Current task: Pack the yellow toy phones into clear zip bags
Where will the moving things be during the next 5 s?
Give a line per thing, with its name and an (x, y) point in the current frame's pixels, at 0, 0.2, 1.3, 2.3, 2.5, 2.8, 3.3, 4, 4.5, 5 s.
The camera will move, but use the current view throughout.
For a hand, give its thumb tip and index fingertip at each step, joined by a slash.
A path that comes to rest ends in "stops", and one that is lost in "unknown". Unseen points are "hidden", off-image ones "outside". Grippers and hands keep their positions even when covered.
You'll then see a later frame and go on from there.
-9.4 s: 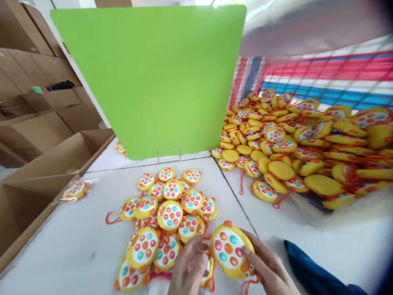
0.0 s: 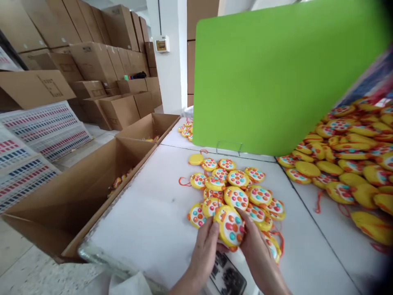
yellow duck toy phone: (212, 207) (212, 207) (212, 207) (212, 207) (212, 207) (212, 207) (212, 207) (212, 207) (223, 198) (225, 198)
yellow duck toy phone: (230, 226) (231, 232) hidden hidden hidden hidden hidden (307, 253) (314, 253) (314, 253)
stack of clear zip bags: (227, 275) (227, 275) hidden hidden hidden hidden (234, 278) (259, 274) (259, 274) (266, 290)
yellow duck toy phone: (270, 247) (270, 247) (270, 247) (270, 247) (270, 247) (270, 247) (270, 247) (270, 247) (263, 223) (266, 226)
left hand: (217, 222)/(217, 216) (214, 219)/(214, 217) (196, 229)/(193, 217) unknown
right hand: (246, 214)/(238, 205) (252, 221)/(239, 214) unknown

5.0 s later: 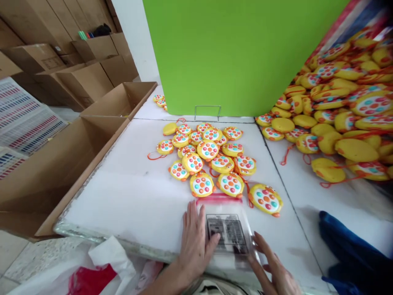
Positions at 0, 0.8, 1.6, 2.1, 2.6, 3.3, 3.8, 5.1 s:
yellow duck toy phone: (266, 199) (262, 197) (249, 207) (238, 214) (248, 221) (211, 150) stops
yellow duck toy phone: (329, 170) (329, 170) (329, 170) (329, 170) (329, 170) (327, 168) (283, 183) (262, 192)
stack of clear zip bags: (225, 232) (217, 234) (220, 237) stops
left hand: (215, 236)/(204, 209) (221, 228)/(225, 219) (229, 196)/(237, 204) (238, 205)/(237, 203) (253, 209)/(242, 202) (212, 164)/(213, 160) (283, 178)/(266, 175) (273, 192)/(258, 177)
right hand: (251, 270)/(247, 240) (261, 206)/(261, 186) (260, 198)/(239, 197) (262, 222)/(256, 203) (271, 222)/(257, 210) (335, 173)/(331, 161) (303, 173)/(286, 170) (276, 186)/(264, 182)

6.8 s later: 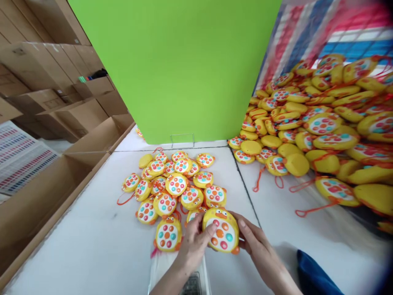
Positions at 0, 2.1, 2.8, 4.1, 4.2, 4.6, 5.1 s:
yellow duck toy phone: (221, 230) (195, 181) stops
yellow duck toy phone: (297, 164) (248, 177) (206, 232) (216, 246) (217, 251) (182, 184) (175, 184)
yellow duck toy phone: hidden (286, 172) (286, 172) (286, 172) (286, 172) (286, 172) (274, 169)
left hand: (216, 222)/(218, 216) (199, 208)/(200, 207) (214, 236)/(204, 211) (213, 248)/(212, 225) (213, 242)/(215, 229) (177, 192)/(184, 188) (191, 207)/(195, 206)
right hand: (237, 218)/(224, 211) (253, 176)/(249, 176) (229, 235)/(222, 224) (221, 229)/(213, 219) (219, 232)/(211, 223) (278, 192)/(279, 179) (275, 172)/(274, 168)

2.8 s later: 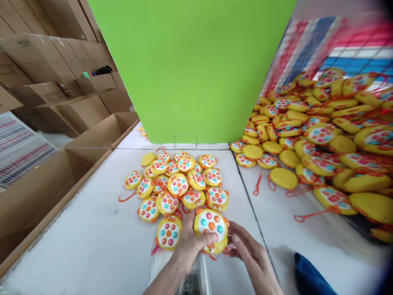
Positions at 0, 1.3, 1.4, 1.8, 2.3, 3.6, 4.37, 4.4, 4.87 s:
yellow duck toy phone: (211, 229) (219, 244) (220, 249) (186, 183) (178, 183) stops
yellow duck toy phone: (284, 178) (284, 178) (284, 178) (284, 178) (275, 173) (218, 228) (220, 235) (219, 235) (213, 242)
left hand: (218, 234)/(208, 211) (218, 245)/(215, 224) (217, 239)/(217, 228) (182, 190)/(188, 187) (195, 206)/(198, 205) (222, 242)/(215, 216) (218, 250)/(212, 218) (218, 250)/(212, 218) (212, 230)/(208, 219)
right hand: (232, 233)/(224, 224) (225, 228)/(216, 218) (222, 231)/(214, 222) (278, 196)/(279, 183) (276, 177)/(275, 173) (232, 229)/(225, 218) (211, 234)/(216, 217) (211, 234)/(216, 217) (230, 227)/(217, 217)

